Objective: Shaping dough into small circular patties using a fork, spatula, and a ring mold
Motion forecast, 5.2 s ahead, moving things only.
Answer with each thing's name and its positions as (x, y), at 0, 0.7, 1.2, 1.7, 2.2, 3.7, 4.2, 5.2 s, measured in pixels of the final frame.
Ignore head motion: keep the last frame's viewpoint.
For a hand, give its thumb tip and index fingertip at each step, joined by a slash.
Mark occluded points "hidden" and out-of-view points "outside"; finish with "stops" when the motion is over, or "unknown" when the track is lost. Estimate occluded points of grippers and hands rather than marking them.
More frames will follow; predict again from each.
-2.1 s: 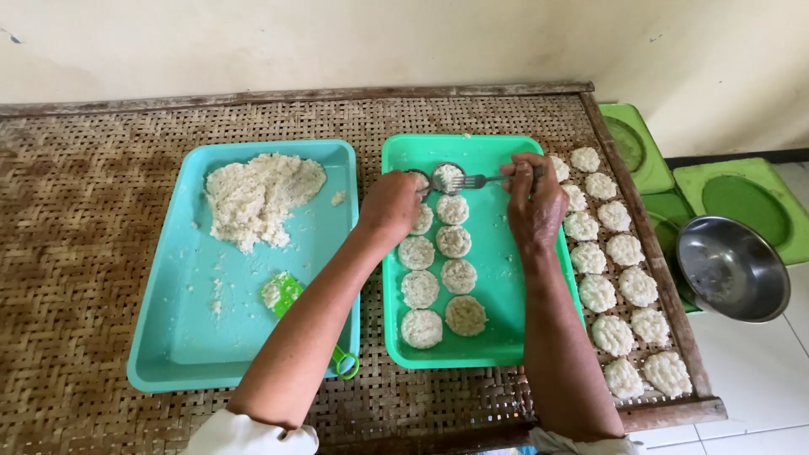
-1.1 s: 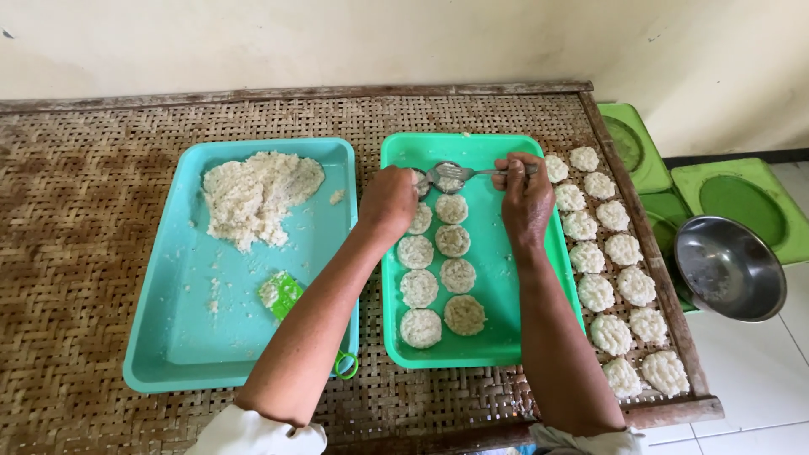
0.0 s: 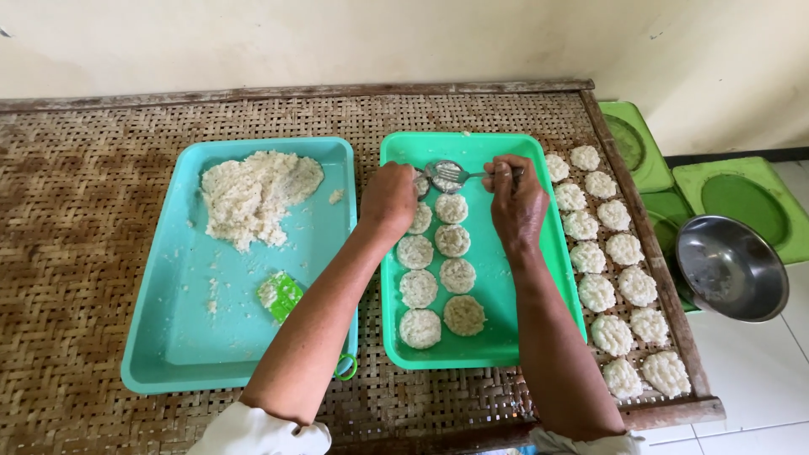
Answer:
metal fork: (484, 174) (497, 164) (407, 182) (281, 275) (284, 270) (283, 275) (296, 279) (296, 279)
metal fork: (416, 176) (415, 174) (365, 214) (300, 264) (305, 264) (302, 270) (317, 277) (315, 276)
dark ring mold: (415, 183) (415, 183) (415, 183) (415, 183) (411, 174) (453, 154) (513, 286) (512, 304)
left hand: (409, 189)/(407, 188) (412, 191)/(409, 192) (388, 186)/(388, 213) (294, 285)/(309, 287) (298, 285)/(311, 277) (299, 289)/(305, 292) (312, 289)/(321, 285) (311, 290)/(320, 285)
right hand: (507, 164)/(499, 163) (527, 154)/(518, 152) (409, 213)/(395, 207) (419, 218)/(415, 192) (401, 191)/(406, 148) (453, 178)/(458, 170) (523, 313)/(523, 298) (511, 327)/(511, 304)

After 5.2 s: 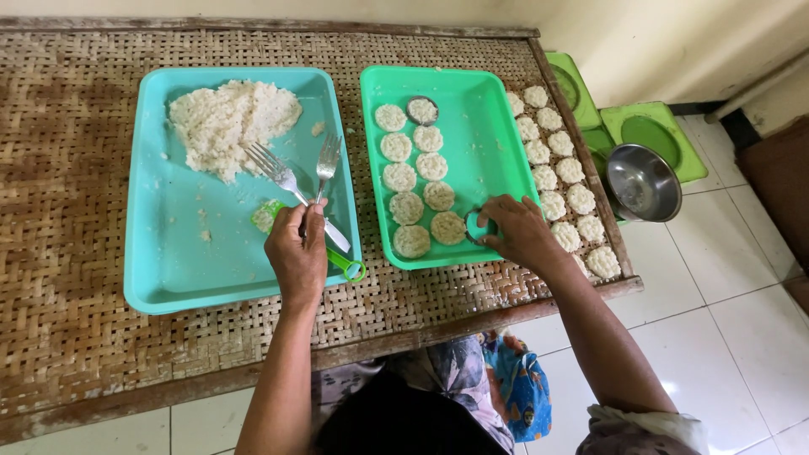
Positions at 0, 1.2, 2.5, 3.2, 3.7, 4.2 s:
metal fork: (300, 196) (304, 195) (302, 196) (302, 202) (300, 203) (190, 202)
metal fork: (319, 193) (325, 191) (323, 194) (322, 198) (318, 200) (202, 186)
dark ring mold: (422, 110) (423, 113) (479, 186) (471, 197) stops
left hand: (317, 205)/(322, 203) (319, 207)/(325, 200) (321, 207)/(325, 202) (318, 210)/(323, 205) (316, 211)/(320, 209) (215, 206)/(221, 203)
right hand: (483, 243)/(484, 224) (415, 125)/(422, 96) (472, 200)/(474, 167) (486, 201)/(477, 176) (487, 199)/(478, 179) (348, 232)/(338, 221)

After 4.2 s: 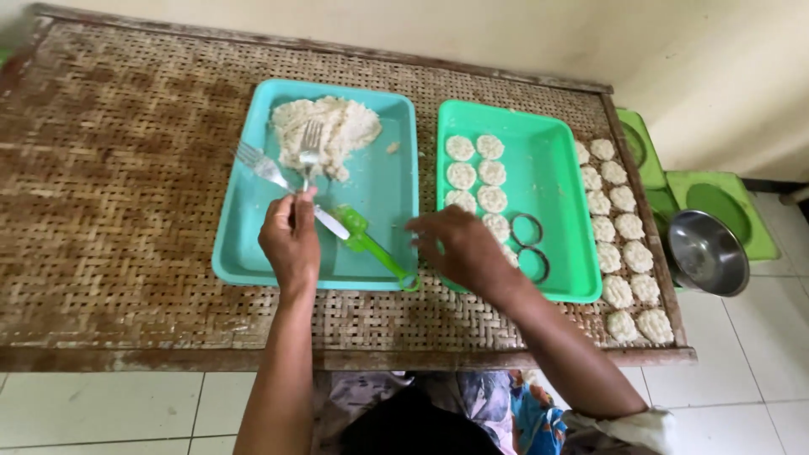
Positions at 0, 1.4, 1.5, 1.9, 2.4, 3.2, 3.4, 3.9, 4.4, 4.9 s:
metal fork: (293, 191) (275, 198) (276, 197) (278, 201) (280, 210) (287, 206) stops
metal fork: (306, 179) (293, 190) (294, 189) (293, 190) (293, 197) (305, 197) stops
green plastic spatula: (372, 245) (358, 190) (356, 186) (366, 181) (534, 254) (574, 283) (577, 283) (580, 284) (583, 287) (590, 286)
small lump of white dough: hidden hidden hidden hidden (502, 207) (537, 264) stops
left hand: (313, 198)/(316, 197) (291, 203)/(298, 200) (291, 204)/(299, 200) (290, 206)/(295, 202) (297, 209)/(302, 214) (303, 213)/(311, 205) stops
right hand: (418, 242)/(411, 230) (368, 206)/(361, 181) (366, 203)/(359, 177) (376, 203)/(368, 172) (542, 288)/(543, 253) (610, 317)/(590, 299) (609, 318)/(592, 296) (609, 320)/(594, 296) (609, 319)/(597, 296) (618, 315)/(602, 293)

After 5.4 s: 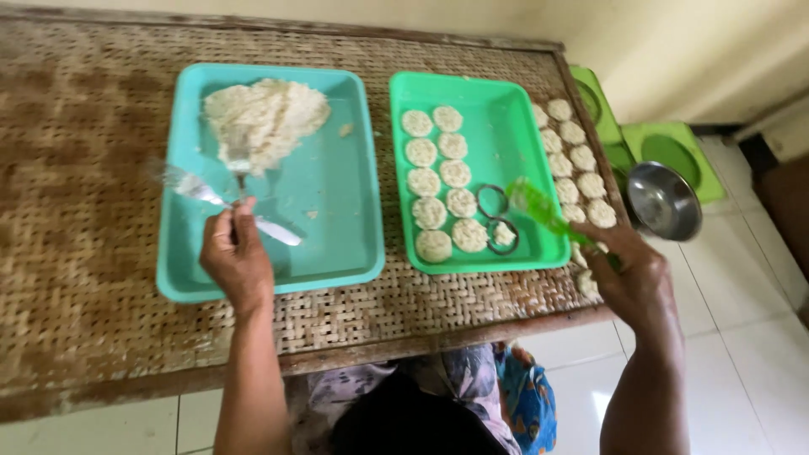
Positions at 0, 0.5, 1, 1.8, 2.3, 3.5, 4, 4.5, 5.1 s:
metal fork: (227, 206) (219, 199) (208, 197) (207, 200) (220, 199) (460, 207) (466, 209) (426, 200) (234, 247)
metal fork: (243, 191) (239, 187) (229, 185) (227, 186) (237, 184) (467, 207) (473, 211) (444, 189) (253, 233)
green plastic spatula: (555, 221) (376, 121) (356, 124) (336, 144) (527, 190) (525, 222) (528, 219) (537, 204) (323, 235)
small lump of white dough: hidden hidden hidden hidden (491, 152) (489, 195) (490, 200) stops
left hand: (245, 209)/(251, 203) (240, 204)/(247, 209) (229, 203)/(237, 199) (225, 204)/(232, 200) (243, 202)/(246, 206) (466, 215)/(456, 217) (471, 222)/(464, 232) (443, 204)/(435, 212) (247, 258)/(256, 252)
right hand: (580, 251)/(572, 230) (387, 131)/(376, 116) (359, 132)/(349, 127) (348, 156)/(339, 141) (547, 215)/(540, 194) (553, 243)/(547, 226) (557, 238)/(548, 220) (565, 231)/(555, 209) (340, 263)/(325, 243)

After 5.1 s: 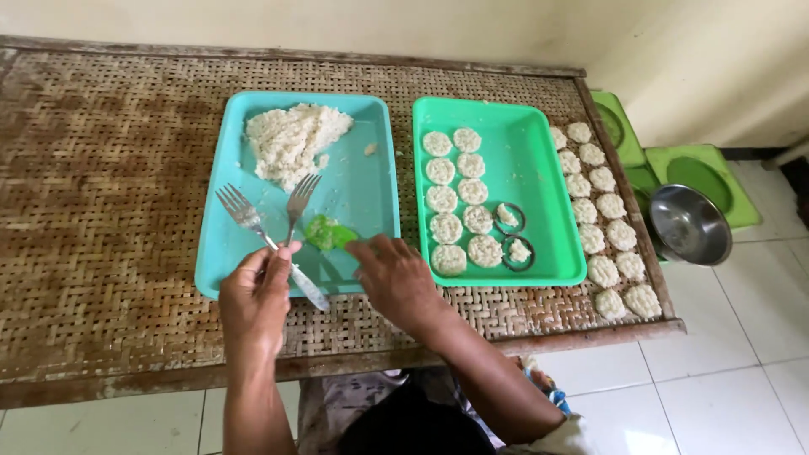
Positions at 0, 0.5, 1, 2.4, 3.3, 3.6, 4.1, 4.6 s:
metal fork: (273, 245) (428, 248) (587, 240) (561, 220) stops
metal fork: (289, 234) (452, 249) (484, 245) (487, 231) stops
small lump of white dough: (507, 215) (507, 215) (507, 215) (526, 215) (537, 210) stops
left hand: (283, 255)/(292, 251) (447, 272)/(445, 263) (475, 265)/(473, 258) (480, 243)/(478, 247) stops
right hand: (365, 266)/(352, 247) (453, 308)/(449, 297) (666, 264)/(657, 264) (588, 236)/(576, 227) (585, 234)/(571, 230) (586, 234)/(572, 228) (585, 236)/(571, 232) (578, 233)/(566, 229)

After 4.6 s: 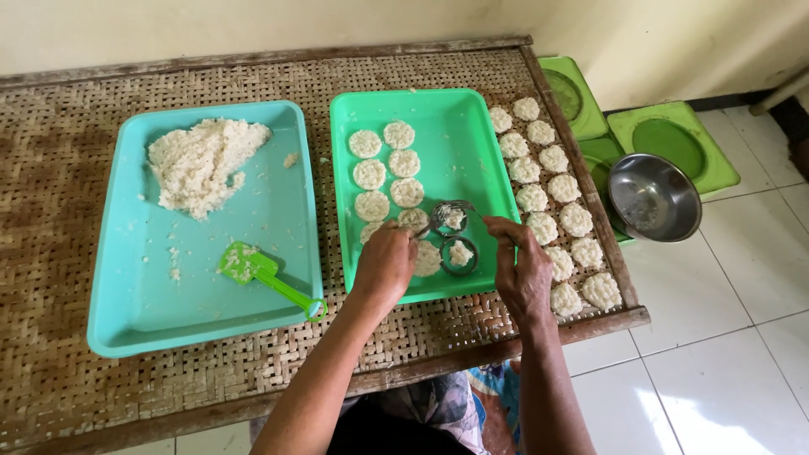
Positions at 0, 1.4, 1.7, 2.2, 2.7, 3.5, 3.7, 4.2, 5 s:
metal fork: (487, 220) (482, 231) (479, 236) (489, 227) (476, 232) (488, 228) (492, 234) (491, 227) (495, 222)
metal fork: (420, 233) (402, 231) (403, 232) (405, 231) (407, 234) (420, 240) (424, 241) (426, 241) (419, 237)
right hand: (505, 234)/(491, 231) (502, 251)/(489, 250) (497, 255)/(486, 252) (511, 250)/(498, 245) (498, 242)/(487, 236) (521, 243)/(506, 237) (520, 244)/(504, 241) (516, 240)/(501, 236) (515, 237)/(499, 235)

